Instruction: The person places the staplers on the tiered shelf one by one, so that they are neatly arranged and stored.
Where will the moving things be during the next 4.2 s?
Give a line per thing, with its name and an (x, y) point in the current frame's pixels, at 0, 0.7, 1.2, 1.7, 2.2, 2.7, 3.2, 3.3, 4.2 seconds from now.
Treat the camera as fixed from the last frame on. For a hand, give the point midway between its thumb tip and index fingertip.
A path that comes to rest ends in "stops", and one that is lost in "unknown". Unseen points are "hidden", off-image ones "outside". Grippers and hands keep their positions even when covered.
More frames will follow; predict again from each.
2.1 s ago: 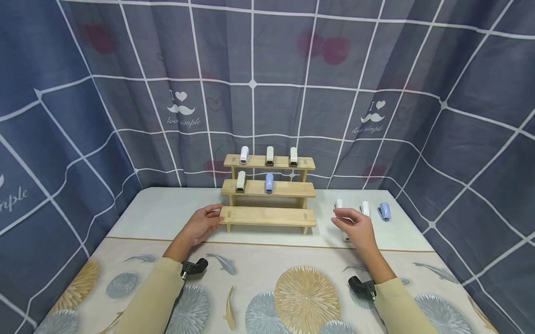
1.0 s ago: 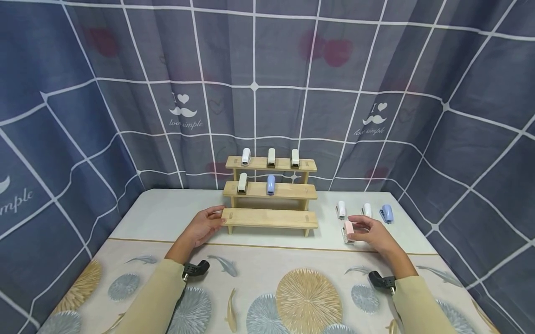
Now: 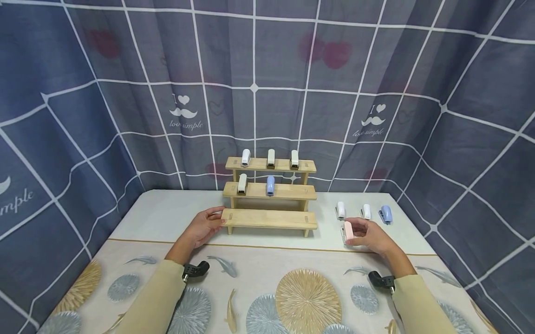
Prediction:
pink mini stapler: (348, 232) (346, 228) (343, 227) (333, 225) (323, 220) (312, 211) (303, 199) (302, 197) (296, 186)
right hand: (346, 233) (344, 229) (340, 229) (331, 225) (320, 220) (310, 210) (301, 198) (300, 196) (293, 187)

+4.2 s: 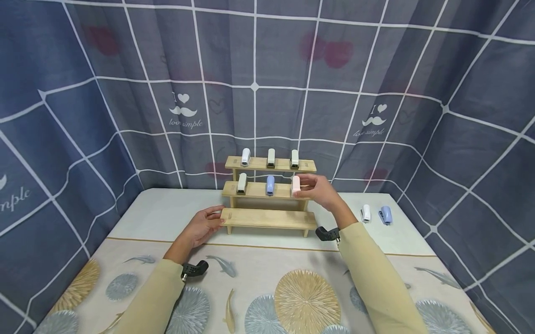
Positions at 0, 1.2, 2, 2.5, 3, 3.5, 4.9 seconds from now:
right hand: (293, 187) (293, 187) (308, 194) (326, 203) (355, 211) (380, 213) (390, 214)

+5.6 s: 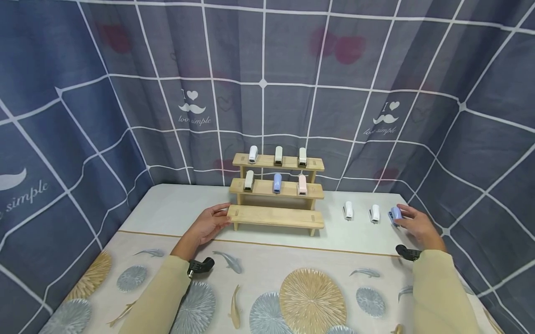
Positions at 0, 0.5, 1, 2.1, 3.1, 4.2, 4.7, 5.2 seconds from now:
blue mini stapler: (395, 215) (395, 215) (395, 215) (393, 220) (377, 222) (345, 229) (327, 229) (312, 228)
right hand: (399, 216) (398, 216) (397, 218) (394, 223) (376, 223) (345, 230) (326, 232) (311, 230)

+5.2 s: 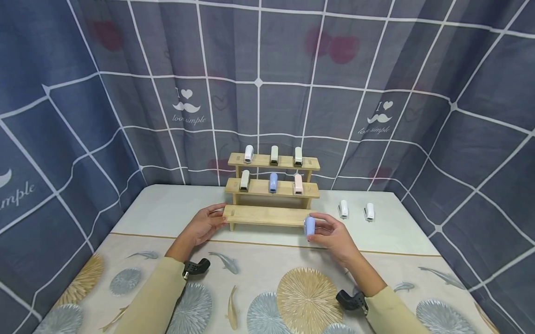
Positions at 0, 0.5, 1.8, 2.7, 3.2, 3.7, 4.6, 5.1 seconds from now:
blue mini stapler: (309, 227) (297, 224) (251, 215) (240, 210) stops
right hand: (308, 229) (295, 224) (248, 214) (235, 210) (235, 211) (236, 211) (247, 211) (273, 215)

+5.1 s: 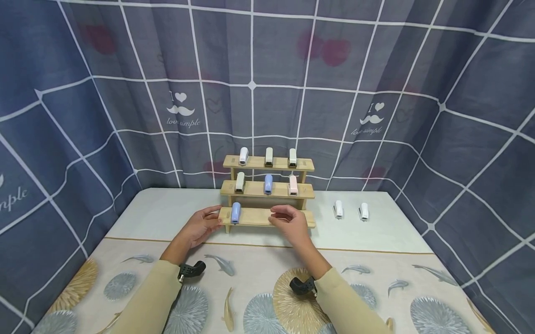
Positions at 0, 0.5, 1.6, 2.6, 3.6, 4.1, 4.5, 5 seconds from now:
right hand: (268, 216) (298, 217) (351, 212) (370, 208) (365, 207) stops

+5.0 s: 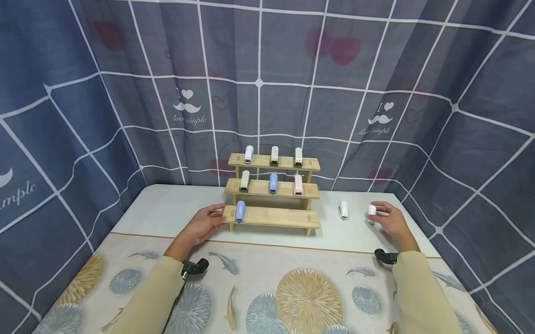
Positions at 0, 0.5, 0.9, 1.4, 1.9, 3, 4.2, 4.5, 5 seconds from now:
white mini stapler: (371, 212) (372, 214) (371, 214) (368, 215) (361, 217) (336, 223) (304, 225) (295, 223) (281, 219)
right hand: (370, 212) (371, 212) (370, 212) (368, 213) (362, 215) (336, 222) (303, 225) (294, 222) (281, 217)

